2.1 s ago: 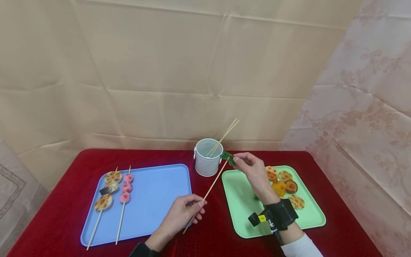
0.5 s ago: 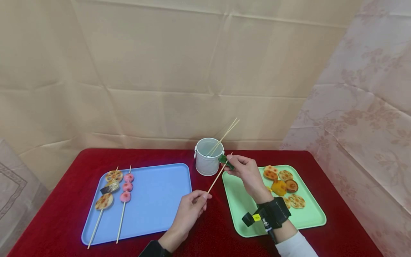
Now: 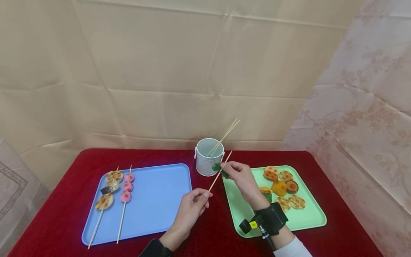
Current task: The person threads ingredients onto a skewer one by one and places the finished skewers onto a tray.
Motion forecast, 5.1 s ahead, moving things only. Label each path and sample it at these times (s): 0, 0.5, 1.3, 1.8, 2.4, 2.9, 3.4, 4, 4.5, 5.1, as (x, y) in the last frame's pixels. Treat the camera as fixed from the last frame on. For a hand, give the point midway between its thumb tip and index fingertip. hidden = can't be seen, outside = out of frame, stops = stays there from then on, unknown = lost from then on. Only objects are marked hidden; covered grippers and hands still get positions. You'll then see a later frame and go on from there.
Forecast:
bamboo skewer: (211, 188) (210, 187) (209, 187) (205, 187) (199, 186) (197, 186) (197, 187) (196, 187) (196, 188) (199, 190)
green pepper piece: (220, 170) (214, 177) (211, 183) (207, 184) (201, 184) (199, 184) (199, 184) (198, 185) (198, 187) (201, 188)
yellow pepper piece: (265, 190) (265, 190) (265, 190) (265, 190) (265, 190) (265, 190) (262, 189) (260, 183) (249, 179) (234, 171)
left hand: (211, 194) (211, 193) (211, 191) (207, 190) (202, 189) (199, 190) (198, 191) (198, 191) stops
right hand: (221, 166) (215, 172) (212, 179) (225, 168) (248, 171) (262, 180) (266, 188) (264, 182) (251, 178) (239, 171)

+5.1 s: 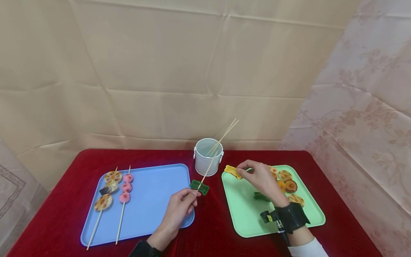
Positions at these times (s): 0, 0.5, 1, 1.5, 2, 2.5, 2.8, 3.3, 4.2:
bamboo skewer: (198, 190) (201, 193) (203, 196) (204, 196) (203, 196) (203, 196) (203, 196) (205, 195) (205, 191)
green pepper piece: (200, 188) (203, 191) (205, 194) (205, 194) (205, 194) (205, 194) (205, 193) (207, 192) (207, 188)
yellow pepper piece: (233, 171) (228, 166) (226, 158) (227, 157) (225, 158) (224, 159) (221, 163) (222, 163) (212, 174)
left hand: (199, 194) (202, 199) (204, 201) (204, 201) (204, 201) (204, 201) (204, 201) (206, 199) (207, 194)
right hand: (238, 171) (233, 163) (232, 156) (234, 155) (232, 156) (230, 157) (228, 161) (224, 160) (213, 171)

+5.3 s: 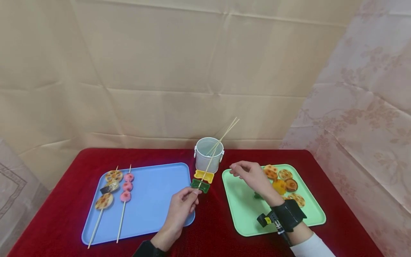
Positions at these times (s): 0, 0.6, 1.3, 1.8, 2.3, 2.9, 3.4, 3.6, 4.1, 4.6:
bamboo skewer: (198, 188) (197, 188) (195, 187) (195, 187) (196, 188) (196, 190) (198, 192) (198, 193) (202, 197) (203, 198)
green pepper piece: (200, 186) (199, 185) (197, 183) (197, 183) (197, 185) (198, 187) (199, 189) (200, 190) (204, 194) (205, 195)
yellow pepper piece: (204, 176) (203, 175) (201, 173) (201, 173) (201, 175) (202, 178) (204, 179) (205, 180) (209, 184) (211, 186)
green pepper piece: (258, 196) (258, 196) (262, 195) (262, 195) (254, 183) (235, 165) (229, 158) (229, 159) (228, 156) (226, 156)
left hand: (201, 191) (199, 191) (198, 189) (197, 189) (198, 190) (198, 193) (200, 195) (200, 196) (204, 201) (205, 202)
right hand: (231, 167) (260, 182) (264, 190) (264, 192) (257, 181) (239, 162) (234, 156) stops

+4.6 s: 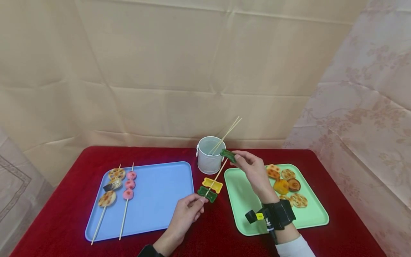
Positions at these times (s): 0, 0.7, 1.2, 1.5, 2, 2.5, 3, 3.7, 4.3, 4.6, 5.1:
bamboo skewer: (205, 197) (205, 197) (205, 197) (205, 197) (205, 196) (205, 197) (204, 196) (204, 195) (203, 195) (203, 194) (189, 193)
green pepper piece: (207, 194) (207, 194) (207, 195) (207, 195) (206, 193) (207, 195) (206, 194) (206, 194) (206, 193) (205, 192) (192, 189)
yellow pepper piece: (213, 185) (212, 185) (212, 186) (212, 186) (212, 185) (213, 185) (212, 186) (212, 185) (211, 185) (210, 183) (196, 179)
green pepper piece: (228, 155) (226, 157) (225, 159) (224, 163) (224, 164) (225, 165) (222, 168) (217, 174) (215, 175) (215, 174) (199, 168)
left hand: (207, 201) (208, 202) (207, 201) (207, 201) (207, 199) (207, 201) (206, 201) (205, 199) (205, 199) (205, 198) (193, 196)
right hand: (235, 155) (232, 157) (232, 158) (230, 161) (229, 161) (228, 163) (226, 166) (221, 173) (219, 174) (222, 167) (228, 163)

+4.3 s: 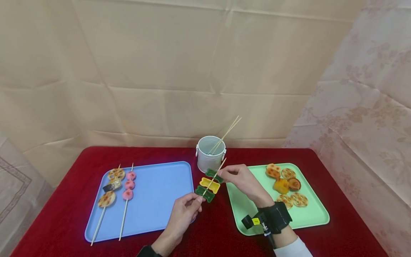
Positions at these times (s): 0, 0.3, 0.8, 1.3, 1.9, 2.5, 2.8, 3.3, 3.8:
bamboo skewer: (202, 196) (202, 195) (188, 193) (162, 188) (143, 196) stops
green pepper piece: (205, 193) (204, 192) (191, 189) (164, 184) (146, 189) stops
yellow pepper piece: (210, 185) (209, 183) (195, 179) (167, 175) (145, 180) stops
green pepper piece: (215, 176) (214, 174) (198, 168) (171, 164) (146, 171) stops
left hand: (205, 199) (204, 199) (192, 196) (163, 190) (147, 198) (145, 199) (156, 180) (187, 167) (191, 170)
right hand: (219, 174) (221, 167) (227, 163) (226, 164) (225, 165) (224, 167) (223, 167) (227, 162) (238, 132)

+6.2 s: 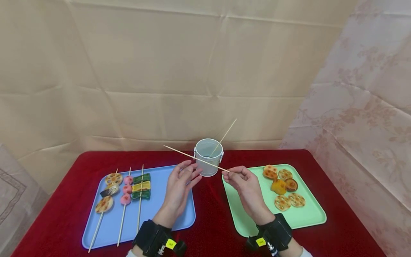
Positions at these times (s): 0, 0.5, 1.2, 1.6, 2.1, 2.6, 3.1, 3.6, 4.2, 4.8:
bamboo skewer: (199, 160) (191, 166) (185, 168) (187, 169) (189, 177) (184, 183) (186, 182) stops
grilled lotus root slice: (285, 175) (285, 175) (285, 175) (285, 175) (285, 175) (285, 175) (281, 174) (280, 172) (272, 161) (256, 164)
left hand: (192, 164) (194, 166) (190, 168) (191, 171) (193, 177) (187, 181) (189, 183) stops
right hand: (230, 171) (221, 177) (224, 176) (250, 163) (270, 160) (272, 164) (267, 167) (269, 168) (272, 161) (256, 161)

